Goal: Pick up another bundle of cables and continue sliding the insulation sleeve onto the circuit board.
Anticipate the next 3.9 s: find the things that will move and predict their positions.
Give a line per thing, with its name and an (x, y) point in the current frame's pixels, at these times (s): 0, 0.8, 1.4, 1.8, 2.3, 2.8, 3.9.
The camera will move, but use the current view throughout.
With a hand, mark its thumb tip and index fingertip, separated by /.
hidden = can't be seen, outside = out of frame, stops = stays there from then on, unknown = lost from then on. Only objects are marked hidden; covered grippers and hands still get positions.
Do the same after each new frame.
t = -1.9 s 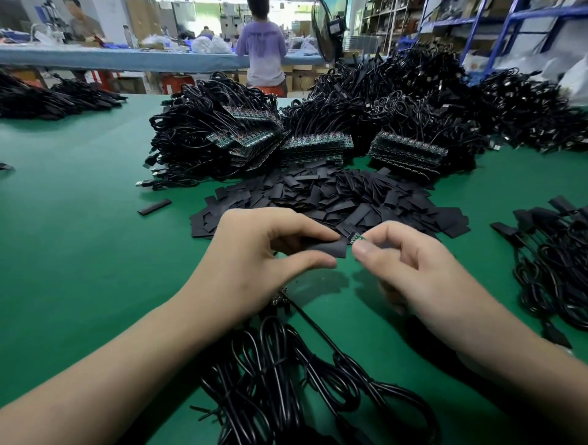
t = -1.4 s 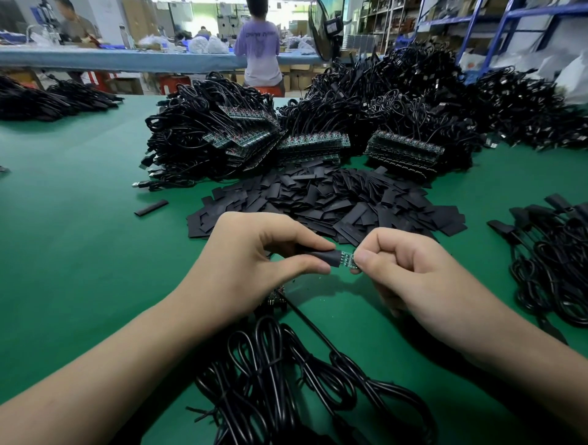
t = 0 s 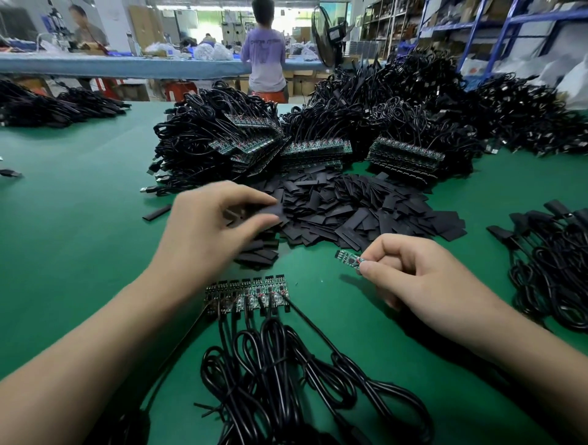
black insulation sleeve: (268, 212) (150, 202) (129, 202) stops
black insulation sleeve: hidden hidden (224, 230) (310, 226) (327, 263) (319, 272) (320, 261)
black USB cable with circuit board: (350, 260) (346, 262) (344, 265) (354, 250) (349, 262) (346, 274) (347, 268)
left hand: (278, 218)/(277, 202) (161, 203)/(148, 212) (226, 230)/(223, 224) (313, 239)/(311, 224) (325, 275)/(328, 260) (328, 284)/(332, 267) (335, 272)/(336, 255)
right hand: (357, 263)/(363, 275) (354, 264)/(363, 279) (353, 267)/(363, 280) (359, 252)/(364, 272) (354, 261)/(365, 285) (350, 272)/(361, 289) (349, 269)/(349, 290)

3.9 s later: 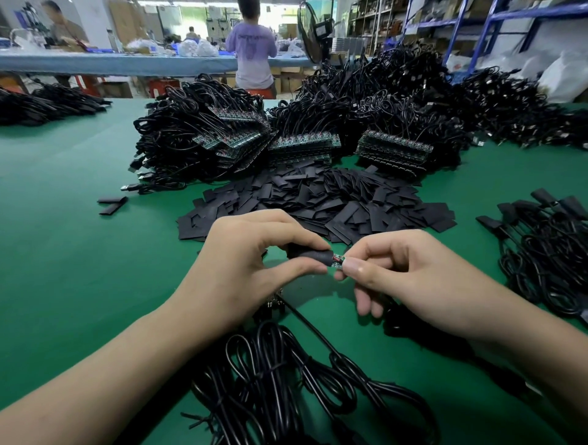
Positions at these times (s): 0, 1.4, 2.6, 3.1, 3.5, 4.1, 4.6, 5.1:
black insulation sleeve: (311, 255) (313, 232) (449, 184) hidden hidden hidden hidden hidden
black USB cable with circuit board: (338, 261) (336, 253) (509, 270) hidden hidden hidden hidden hidden
bundle of cables on circuit board strip: (255, 372) (255, 372) (250, 370) (247, 380) (250, 372) (223, 340) (239, 357) (239, 357)
black USB cable with circuit board: (372, 390) (372, 390) (377, 391) (393, 397) (389, 393) (447, 337) (468, 366) (470, 375)
black insulation sleeve: hidden hidden hidden hidden hidden (362, 256) (371, 254) (348, 239)
black USB cable with circuit board: (320, 376) (320, 376) (316, 376) (328, 379) (328, 368) (292, 333) (303, 338) (303, 338)
left hand: (326, 266)/(327, 249) (320, 247)/(305, 205) (286, 270)/(279, 268) (284, 272)/(286, 258) (285, 248)/(288, 261) (266, 240)/(269, 241) (364, 252)/(369, 248) (340, 225)/(347, 236)
right hand: (341, 262)/(341, 284) (337, 258)/(326, 250) (463, 211)/(472, 217) (298, 255)/(318, 284) (294, 241)/(313, 277) (380, 201)/(390, 236) (383, 213)/(397, 251) (362, 230)/(377, 254)

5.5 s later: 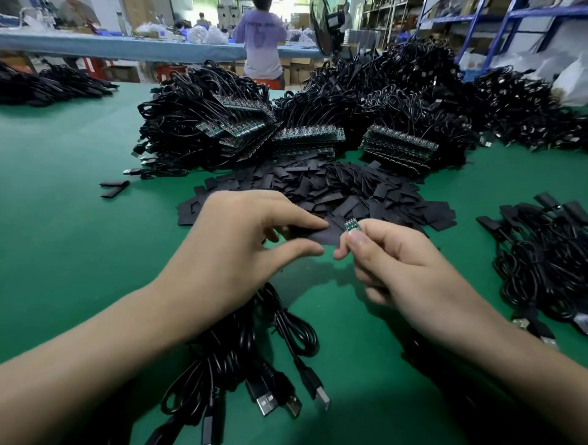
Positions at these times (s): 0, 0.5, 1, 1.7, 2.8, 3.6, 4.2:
black USB cable with circuit board: (432, 367) (423, 359) (447, 369) (444, 360) (419, 345) (413, 340) (401, 335)
black insulation sleeve: (322, 235) (308, 247) (311, 269) (315, 278) (304, 254) (302, 250) (309, 226)
left hand: (327, 248)/(326, 224) (313, 258)/(317, 236) (309, 272)/(321, 254) (322, 286)/(330, 267) (321, 262)/(324, 246) (322, 261)/(321, 237) (324, 253)/(308, 205)
right hand: (348, 231)/(339, 263) (332, 256)/(310, 282) (331, 289)/(309, 306) (324, 288)/(313, 282) (326, 260)/(328, 281) (328, 259)/(324, 274) (330, 254)/(321, 266)

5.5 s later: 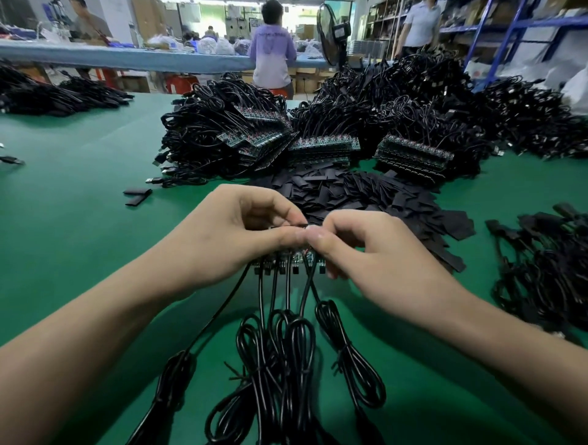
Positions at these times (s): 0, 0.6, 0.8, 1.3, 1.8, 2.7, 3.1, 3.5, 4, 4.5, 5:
bundle of cables on circuit board strip: (276, 353) (272, 355) (254, 344) (239, 375) stops
black USB cable with circuit board: (349, 353) (317, 354) (341, 343) (534, 328) (364, 238) (358, 251) (357, 255) (354, 264) (352, 274) (411, 330) (417, 324)
black insulation sleeve: hidden hidden (272, 262) (272, 259) (332, 239) (335, 248) (335, 252) (333, 258) (329, 266) (328, 269) (333, 270)
black USB cable with circuit board: (301, 353) (354, 370) (304, 319) (312, 366) stops
left hand: (305, 241)/(302, 233) (306, 233)/(308, 248) (282, 225)/(290, 230) (275, 263)/(279, 253) (328, 236)/(331, 243) (343, 260)/(339, 242) (344, 264)/(340, 247) (342, 269)/(341, 252) (340, 280)/(340, 262) (343, 278)/(347, 265) (346, 277)/(347, 260)
right hand: (304, 229)/(324, 263) (312, 223)/(313, 255) (357, 186)/(357, 234) (389, 209)/(425, 250) (367, 236)/(366, 268) (365, 247)/(360, 280) (366, 256)/(366, 290) (358, 265)/(360, 296) (352, 271)/(361, 303) (346, 273)/(352, 292) (356, 272)/(357, 298)

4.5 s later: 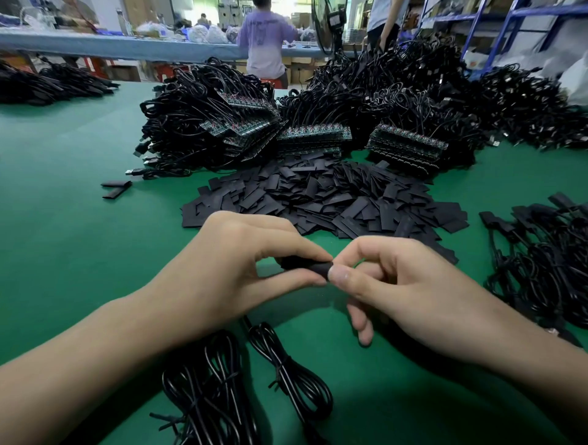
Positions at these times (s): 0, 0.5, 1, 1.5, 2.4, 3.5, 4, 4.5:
bundle of cables on circuit board strip: (208, 381) (208, 381) (208, 381) (208, 381) (208, 381) (216, 380) (248, 377) (225, 350)
black USB cable with circuit board: (395, 330) (401, 325) (398, 319) (390, 319) (364, 310) hidden hidden hidden
black insulation sleeve: (308, 266) (313, 266) (310, 258) (308, 256) (312, 232) hidden hidden hidden
black USB cable with circuit board: (290, 370) (290, 370) (290, 370) (290, 370) (290, 370) (310, 392) (333, 387) (358, 356)
left hand: (323, 275)/(328, 261) (326, 274)/(328, 256) (325, 267)/(328, 253) (325, 265)/(327, 247) (332, 254)/(317, 196) (252, 286)/(258, 258) (283, 250)/(289, 253) (248, 219)/(254, 223)
right hand: (328, 269)/(334, 290) (337, 269)/(338, 296) (339, 265)/(337, 289) (339, 265)/(337, 286) (328, 271)/(322, 273) (326, 235)/(335, 255) (289, 234)/(324, 268) (323, 202)/(328, 254)

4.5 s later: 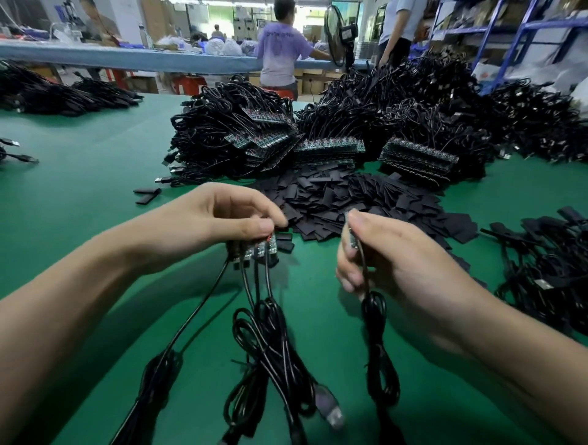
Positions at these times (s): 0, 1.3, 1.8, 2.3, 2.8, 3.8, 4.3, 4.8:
bundle of cables on circuit board strip: (262, 339) (279, 340) stops
black USB cable with circuit board: (379, 349) (448, 374) (454, 353) (462, 365) (462, 364) (436, 336) (435, 340) (434, 346)
black insulation sleeve: hidden (339, 267) (332, 252) (334, 256) (335, 275) (332, 258) (330, 260) (332, 265)
left hand: (277, 226)/(281, 229) (357, 285)/(352, 260) (335, 262)/(335, 243) (335, 266)/(339, 247) (339, 279)/(344, 261) (337, 262)/(343, 242) (342, 269)/(345, 249) (343, 272)/(347, 255)
right hand: (346, 212)/(350, 258) (355, 256)/(370, 284) (379, 239)/(365, 278) (361, 263)/(346, 296) (356, 280)/(344, 313) (360, 264)/(360, 294) (357, 268)/(358, 300) (353, 272)/(353, 303)

